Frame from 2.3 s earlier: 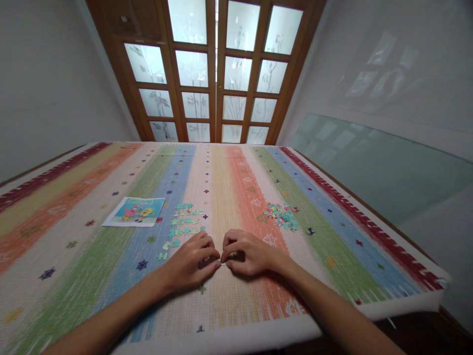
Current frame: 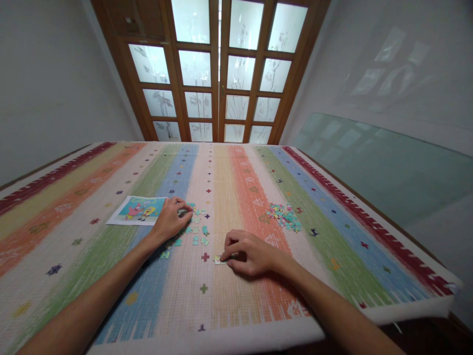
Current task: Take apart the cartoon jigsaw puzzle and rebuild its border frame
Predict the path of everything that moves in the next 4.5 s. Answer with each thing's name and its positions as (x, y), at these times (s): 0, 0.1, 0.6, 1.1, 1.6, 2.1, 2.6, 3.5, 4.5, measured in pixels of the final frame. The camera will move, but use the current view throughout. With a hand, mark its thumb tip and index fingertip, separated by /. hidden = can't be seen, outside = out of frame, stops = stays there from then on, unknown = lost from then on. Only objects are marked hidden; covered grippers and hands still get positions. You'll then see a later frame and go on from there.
yellow and green jigsaw piece: hidden hidden (193, 210) (213, 256) (214, 258) (214, 259) hidden hidden hidden
left hand: (191, 212)/(191, 213) (191, 211)/(192, 211) (191, 212)/(191, 212) (210, 256)/(215, 258) (213, 259)/(217, 261) (214, 257)/(215, 263) (213, 262)/(213, 263) (215, 263)/(215, 266) (219, 259)/(217, 256)
right hand: (232, 264)/(220, 265) (232, 263)/(220, 265) (232, 264)/(221, 266) (233, 264)/(221, 265) (233, 263)/(221, 265) (232, 263)/(221, 264) (234, 262)/(232, 260) stops

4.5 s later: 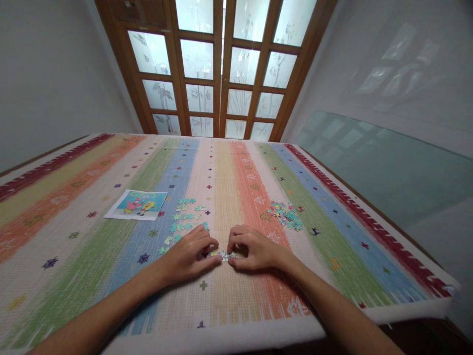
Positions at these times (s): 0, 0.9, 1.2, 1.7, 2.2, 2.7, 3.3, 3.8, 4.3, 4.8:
green patterned jigsaw piece: hidden (199, 228) (222, 247) (238, 255) (238, 255) (238, 254) (236, 255) hidden hidden hidden
left hand: (219, 256)/(217, 252) (198, 228)/(196, 231) (219, 249)/(218, 251) (217, 259)/(218, 261) (217, 260)/(217, 262) (218, 260)/(217, 262) (220, 261)/(219, 260) (192, 226)/(199, 227) (193, 242)/(202, 238) (202, 230)/(201, 229)
right hand: (232, 261)/(232, 258) (230, 247)/(230, 246) (224, 254)/(223, 248) (245, 258)/(243, 258) (240, 258)/(241, 258) (242, 256)/(242, 258) (237, 256)/(238, 255) (237, 244)/(237, 247) (239, 241)/(233, 246) (239, 242)/(232, 247)

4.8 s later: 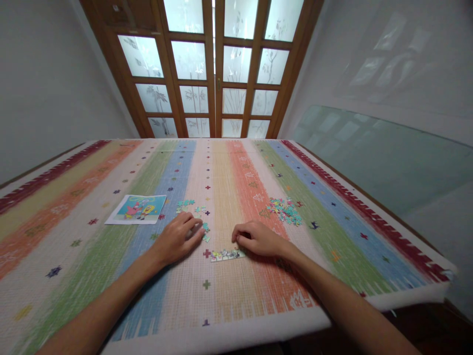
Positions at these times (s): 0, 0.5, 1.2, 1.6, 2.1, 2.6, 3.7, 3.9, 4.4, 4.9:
left hand: (202, 230)/(202, 230) (200, 225)/(203, 222) (177, 211)/(177, 211) (176, 212)/(175, 212) (174, 212)/(174, 213) (174, 215)/(175, 216) (170, 211)/(173, 213) (168, 211)/(173, 212) (193, 219)/(195, 217) (197, 219)/(197, 218)

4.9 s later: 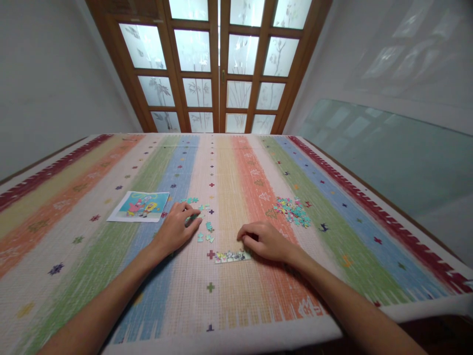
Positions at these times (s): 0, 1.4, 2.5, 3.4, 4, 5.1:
light green jigsaw piece: hidden hidden hidden (180, 241) (204, 261) (206, 261)
left hand: (200, 218)/(201, 217) (210, 255)/(213, 259) (171, 218)/(176, 220) (179, 245)/(173, 242) (206, 255)/(210, 261) (209, 256)/(209, 260)
right hand: (246, 239)/(239, 245) (228, 266)/(216, 262) stops

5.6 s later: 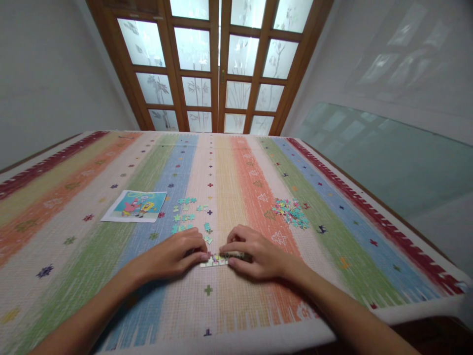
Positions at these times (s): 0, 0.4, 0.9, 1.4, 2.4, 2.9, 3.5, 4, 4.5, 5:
mint green jigsaw piece: hidden hidden hidden hidden (223, 246) (245, 257) (245, 257) (245, 256) hidden hidden
left hand: (208, 258)/(205, 263) (206, 266)/(204, 262) (198, 246)/(193, 246) (175, 211)/(175, 209) (221, 248)/(218, 248) (222, 261)/(222, 262) (222, 263)/(223, 264) (222, 263)/(223, 264) (197, 223)/(198, 223) (185, 209)/(186, 208)
right hand: (231, 262)/(221, 257) (250, 262)/(246, 254) (244, 265)/(244, 258) (245, 262)/(243, 258) (230, 255)/(224, 244) (248, 256)/(246, 254) (246, 254)/(247, 256) (250, 264)/(245, 257) (245, 251)/(244, 248) (243, 244)/(245, 246)

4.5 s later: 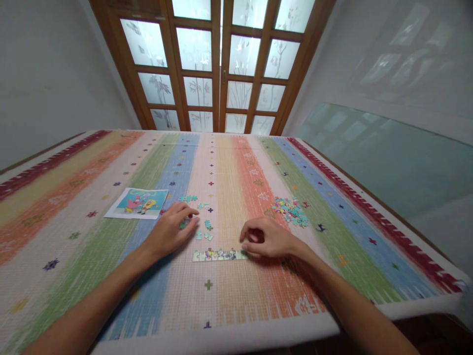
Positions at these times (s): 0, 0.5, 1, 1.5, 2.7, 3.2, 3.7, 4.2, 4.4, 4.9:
turquoise jigsaw piece: hidden hidden (206, 218) (229, 244) (250, 252) stops
left hand: (198, 220)/(199, 220) (187, 207)/(187, 206) (204, 218)/(204, 220) (228, 247)/(227, 250) (224, 259)/(224, 260) stops
right hand: (245, 248)/(244, 245) (243, 241)/(245, 243) (236, 236)/(235, 233) (230, 251)/(231, 247) (252, 253)/(253, 255) (254, 257)/(252, 254) (257, 263)/(252, 257) (254, 259)/(248, 255) stops

